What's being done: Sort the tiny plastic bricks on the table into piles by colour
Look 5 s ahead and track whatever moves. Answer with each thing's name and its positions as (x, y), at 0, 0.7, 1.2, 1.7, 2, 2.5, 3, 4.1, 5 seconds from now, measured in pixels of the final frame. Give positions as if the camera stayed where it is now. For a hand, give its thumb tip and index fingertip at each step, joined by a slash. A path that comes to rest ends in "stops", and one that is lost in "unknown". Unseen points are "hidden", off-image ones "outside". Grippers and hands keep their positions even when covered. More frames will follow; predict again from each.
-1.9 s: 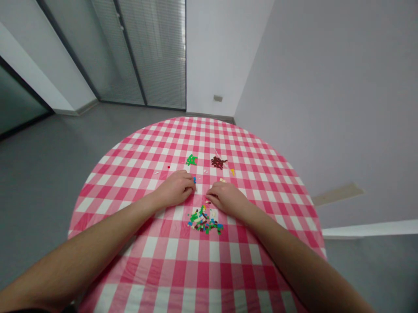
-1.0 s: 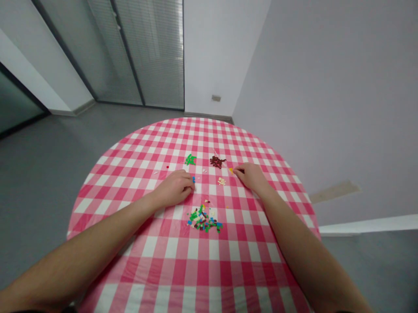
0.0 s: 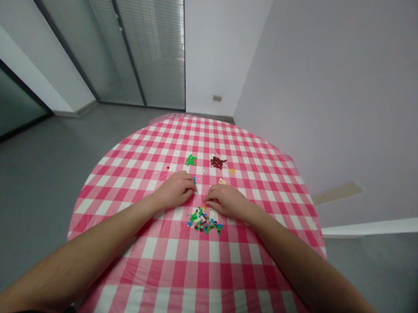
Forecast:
small dark brown brick: (209, 203) (209, 203) (209, 203) (209, 203) (209, 203) (209, 203) (209, 203) (209, 203) (213, 184)
small cream brick: (206, 203) (227, 181) (227, 182) (225, 184) (225, 184) (225, 184) (225, 184) (225, 184) hidden
right hand: (206, 201)/(204, 205) (234, 183)/(231, 184) (233, 184)/(229, 183) (231, 189)/(228, 190) (233, 209)/(230, 212) (239, 176)/(239, 183) (242, 176)/(239, 182) (236, 171)/(235, 173) (215, 185)/(211, 187)

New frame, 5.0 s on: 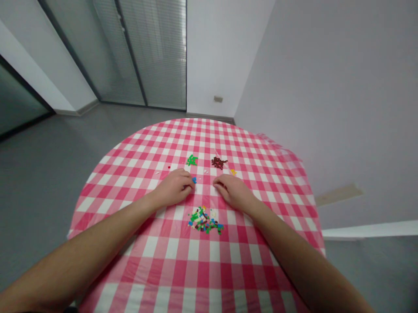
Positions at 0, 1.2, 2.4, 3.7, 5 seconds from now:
small dark brown brick: (214, 184) (223, 166) hidden hidden hidden
small yellow brick: (204, 208) (204, 208) (203, 205) (235, 172) hidden
left hand: (189, 186)/(194, 193) (190, 187)/(194, 194) (191, 187)/(195, 192) (191, 187)/(195, 193) (189, 195)/(197, 201)
right hand: (216, 185)/(212, 187) (230, 174)/(223, 170) (204, 203)/(201, 206) (243, 172)/(237, 167) (223, 200)/(217, 204)

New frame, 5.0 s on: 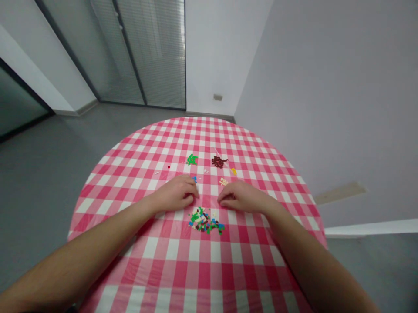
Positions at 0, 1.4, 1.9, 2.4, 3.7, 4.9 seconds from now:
small cream brick: hidden hidden (212, 212) (222, 188) (225, 181) hidden
left hand: (189, 195)/(197, 201) (190, 193)/(196, 200) (190, 193)/(196, 200) (190, 193)/(195, 199) (200, 208)/(201, 212) (180, 172)/(187, 167)
right hand: (224, 200)/(218, 204) (228, 180)/(226, 185) (215, 212)/(212, 215) (226, 191)/(224, 196) (226, 181)/(226, 184) (222, 186)/(219, 190)

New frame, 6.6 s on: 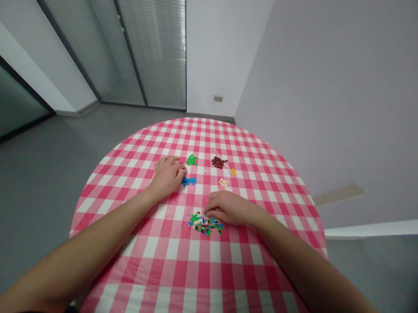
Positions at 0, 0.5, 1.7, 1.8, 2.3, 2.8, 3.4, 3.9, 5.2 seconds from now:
small cream brick: hidden hidden (209, 210) (209, 210) (209, 210) (209, 210) (208, 207) (228, 182) hidden
small white brick: hidden (207, 215) (195, 176) (186, 169) (183, 168) hidden hidden hidden hidden
left hand: (181, 169)/(185, 170) (181, 170)/(185, 171) (195, 176)/(195, 177) (186, 167)/(185, 168) (181, 171)/(184, 170) (183, 173)/(188, 168) (184, 167)/(187, 164) (184, 170)/(188, 170) (185, 175)/(190, 178)
right hand: (208, 215)/(205, 221) (210, 218)/(205, 221) (206, 191)/(211, 190) (206, 191)/(212, 191) (207, 192)/(211, 192) (211, 199)/(207, 201) (209, 207)/(205, 210) (232, 183)/(229, 185) (211, 202)/(208, 208)

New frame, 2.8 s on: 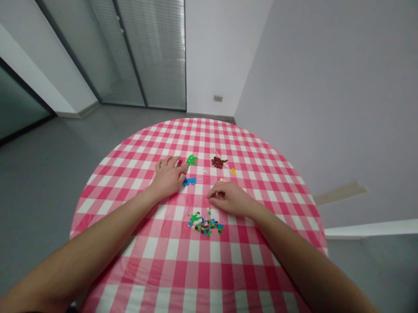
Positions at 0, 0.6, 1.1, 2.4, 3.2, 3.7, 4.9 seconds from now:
small cream brick: (208, 210) (207, 207) (227, 182) hidden hidden hidden hidden
left hand: (183, 173)/(188, 168) (183, 167)/(186, 164) (183, 171)/(187, 170) (185, 176)/(190, 178) (186, 177)/(191, 178) (187, 178)/(192, 179) (196, 196)/(207, 198)
right hand: (211, 199)/(207, 201) (209, 207)/(204, 210) (232, 183)/(228, 185) (211, 202)/(208, 208) (212, 202)/(209, 208) (215, 203)/(208, 207) (212, 200)/(208, 203)

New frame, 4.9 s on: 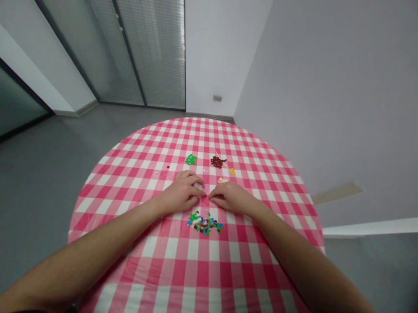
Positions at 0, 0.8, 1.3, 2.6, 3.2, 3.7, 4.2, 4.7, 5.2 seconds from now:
small green brick: (209, 214) (209, 214) (209, 214) (208, 212) (212, 184) (206, 192) stops
left hand: (196, 195)/(206, 197) (203, 203)/(210, 204) (188, 179)/(198, 177) (180, 169)/(187, 165) (187, 171)/(193, 169) (207, 193)/(204, 192) stops
right hand: (211, 199)/(207, 202) (217, 199)/(213, 202) (217, 198)/(215, 202) (210, 210)/(207, 214) (212, 186)/(213, 184) (206, 196)/(213, 190) (207, 195)/(211, 193) (206, 197)/(210, 190) (205, 194)/(210, 189)

